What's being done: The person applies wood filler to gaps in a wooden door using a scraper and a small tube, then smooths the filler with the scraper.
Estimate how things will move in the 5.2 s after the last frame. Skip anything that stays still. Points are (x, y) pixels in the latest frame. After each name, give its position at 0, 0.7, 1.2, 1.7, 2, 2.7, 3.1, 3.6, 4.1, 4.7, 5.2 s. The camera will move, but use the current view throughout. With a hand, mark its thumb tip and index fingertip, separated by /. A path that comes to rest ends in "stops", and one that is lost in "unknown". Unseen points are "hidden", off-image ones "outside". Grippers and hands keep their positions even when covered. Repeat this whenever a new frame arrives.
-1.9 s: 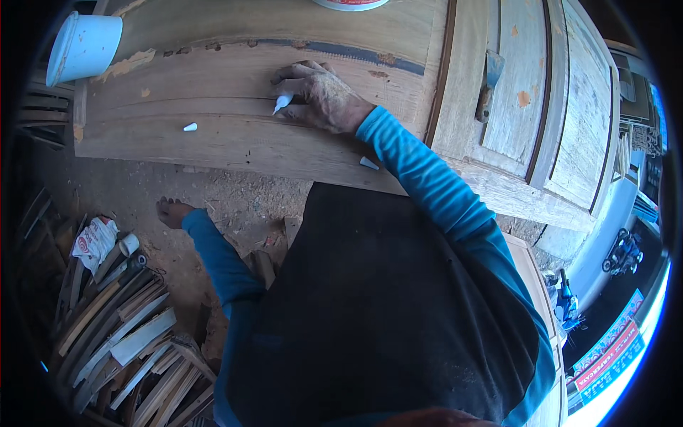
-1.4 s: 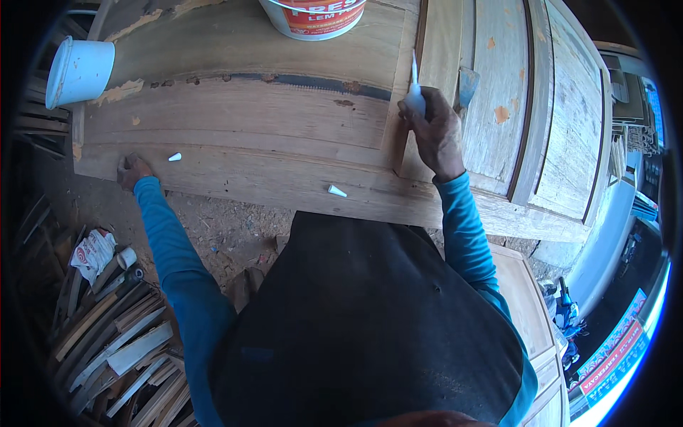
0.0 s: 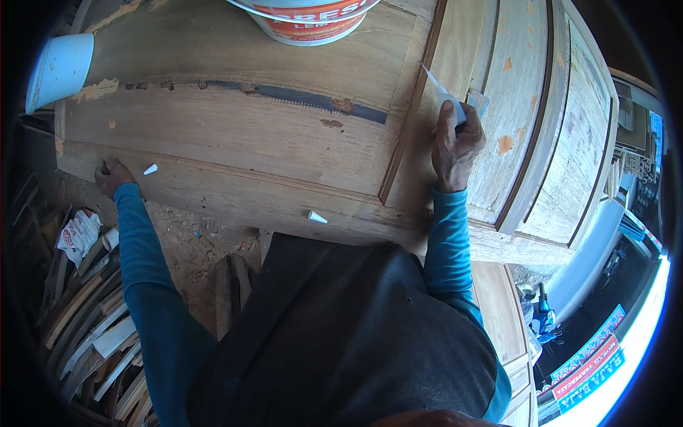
small white glue bottle with long nozzle: (451, 108) (456, 107) (455, 106) (456, 104) (457, 105) (458, 104) (456, 104) (382, 91) (371, 99) (355, 118) (360, 124)
left hand: (109, 157)/(102, 163) (109, 157)/(101, 164) (109, 157)/(101, 164) (109, 157)/(101, 163) (109, 157)/(102, 164) (109, 156)/(101, 164) (109, 158)/(101, 165) (112, 152)/(103, 160) (120, 168)/(108, 161) (119, 162)/(107, 158) (118, 148)/(111, 157)
right hand: (448, 102)/(449, 105) (448, 99)/(448, 105) (448, 97)/(449, 102) (448, 95)/(450, 101) (451, 98)/(450, 103) (451, 97)/(451, 102) (447, 97)/(449, 103) (439, 101)/(436, 105) (442, 117)/(429, 118) (426, 140)/(414, 133) (431, 146)/(423, 139)

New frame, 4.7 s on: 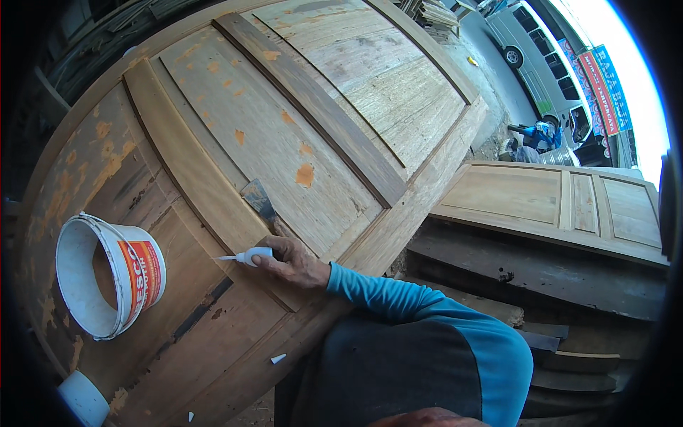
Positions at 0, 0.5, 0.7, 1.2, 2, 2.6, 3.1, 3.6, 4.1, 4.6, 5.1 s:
small white glue bottle with long nozzle: (255, 256) (261, 257) (278, 245) (280, 242) (273, 247) (269, 251) (269, 250) (271, 245) (245, 218) (242, 222) (241, 224)
left hand: outside (169, 420)/outside outside outside stops
right hand: (256, 261)/(254, 259) (261, 261)/(260, 256) (275, 248)/(275, 247) (276, 246)/(282, 242) (266, 252)/(274, 244) (260, 256)/(270, 247) (260, 256)/(270, 246) (264, 250)/(272, 242) (236, 223)/(247, 215) (235, 227)/(244, 220) (233, 230)/(241, 223)

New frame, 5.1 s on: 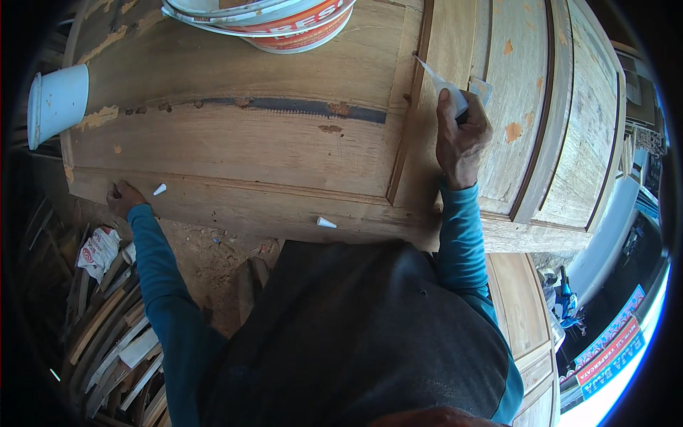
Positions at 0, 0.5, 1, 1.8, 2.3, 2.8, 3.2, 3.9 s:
small white glue bottle with long nozzle: (451, 97) (474, 110) (495, 204) (504, 187) (518, 202) (514, 199) stops
left hand: (119, 181)/(113, 186) (135, 180)/(125, 177) (139, 183)/(121, 176) (114, 144)/(102, 151) (135, 148)/(117, 156) (124, 150)/(110, 158) (130, 150)/(116, 158) (125, 150)/(110, 157)
right hand: (444, 92)/(449, 96) (474, 121)/(468, 107) (490, 202)/(499, 202) (493, 188)/(500, 188) (509, 201)/(516, 204) (504, 201)/(513, 196) stops

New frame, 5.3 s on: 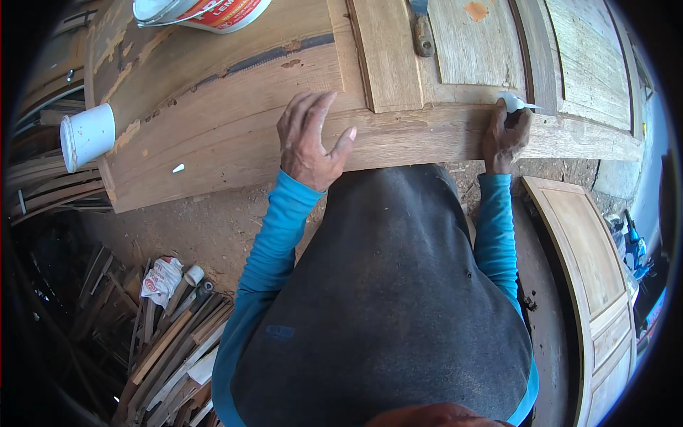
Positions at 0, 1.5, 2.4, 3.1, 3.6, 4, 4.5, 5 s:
small white glue bottle with long nozzle: (512, 104) (473, 102) (524, 132) (537, 134) (536, 144) (537, 145) (533, 134) (520, 93)
left hand: (349, 129)/(331, 90) (334, 127)/(329, 104) (421, 153)/(430, 91) (492, 90)/(493, 75) (487, 71)/(488, 63) (488, 135)/(500, 120) (452, 141)/(464, 108) (430, 141)/(430, 111)
right hand: (500, 101)/(510, 104) (466, 110)/(478, 98) (525, 128)/(521, 129) (541, 132)/(531, 129) (542, 141)/(533, 136) (543, 143)/(533, 137) (540, 134)/(529, 128) (522, 103)/(516, 88)

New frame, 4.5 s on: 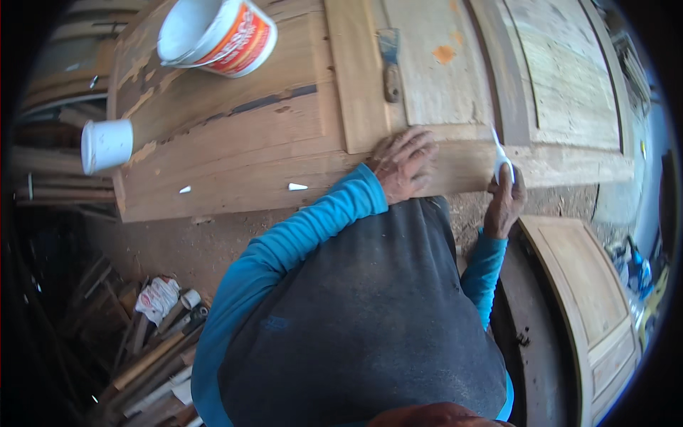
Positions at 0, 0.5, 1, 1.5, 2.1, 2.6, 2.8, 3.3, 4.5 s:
small white glue bottle with long nozzle: (503, 167) (476, 133) (340, 169) (375, 151) (341, 117) (293, 143) (331, 154) (490, 215) (600, 180)
white bucket with red label: (218, 34) (218, 34) (218, 34) (218, 34) (218, 34) (218, 34) (218, 34) (213, 30) outside
small white conical cap: (186, 189) (186, 189) (186, 189) (190, 193) (196, 191) (203, 157) (201, 148) hidden hidden
left hand: (423, 179)/(433, 147) (393, 177)/(393, 151) (210, 195)/(194, 192) (188, 181)/(188, 181) (196, 180)/(191, 175) (208, 147)/(204, 138) (204, 142)/(194, 132) (162, 53)/(167, 58) outside
right hand: (508, 165)/(499, 161) (483, 136)/(480, 123) (355, 173)/(357, 159) (378, 159)/(383, 148) (352, 127)/(361, 119) (308, 153)/(317, 147) (335, 164)/(346, 158) (478, 215)/(483, 209) (586, 182)/(589, 177)

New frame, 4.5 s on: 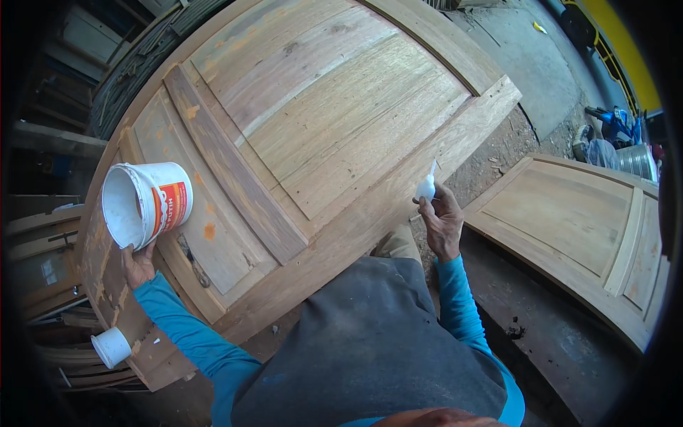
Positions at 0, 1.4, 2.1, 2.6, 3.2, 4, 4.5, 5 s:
small white glue bottle with long nozzle: (426, 189) (417, 91) (478, 61) stops
white bucket with red label: (147, 203) (180, 176) (359, 72) (393, 52) (429, 82) stops
left hand: (128, 242)/(127, 230) (171, 201)/(139, 210) (359, 108)/(346, 102) (414, 78)/(382, 61) (371, 199)/(367, 198) (358, 216)/(355, 220) (434, 133)/(427, 129) (472, 111)/(462, 106)
right hand: (423, 197)/(428, 183) (415, 107)/(414, 97) (477, 72)/(476, 67) (495, 72)/(492, 62) (359, 52)/(350, 56) (346, 52)/(341, 47) (469, 70)/(465, 68) (471, 101)/(467, 99)

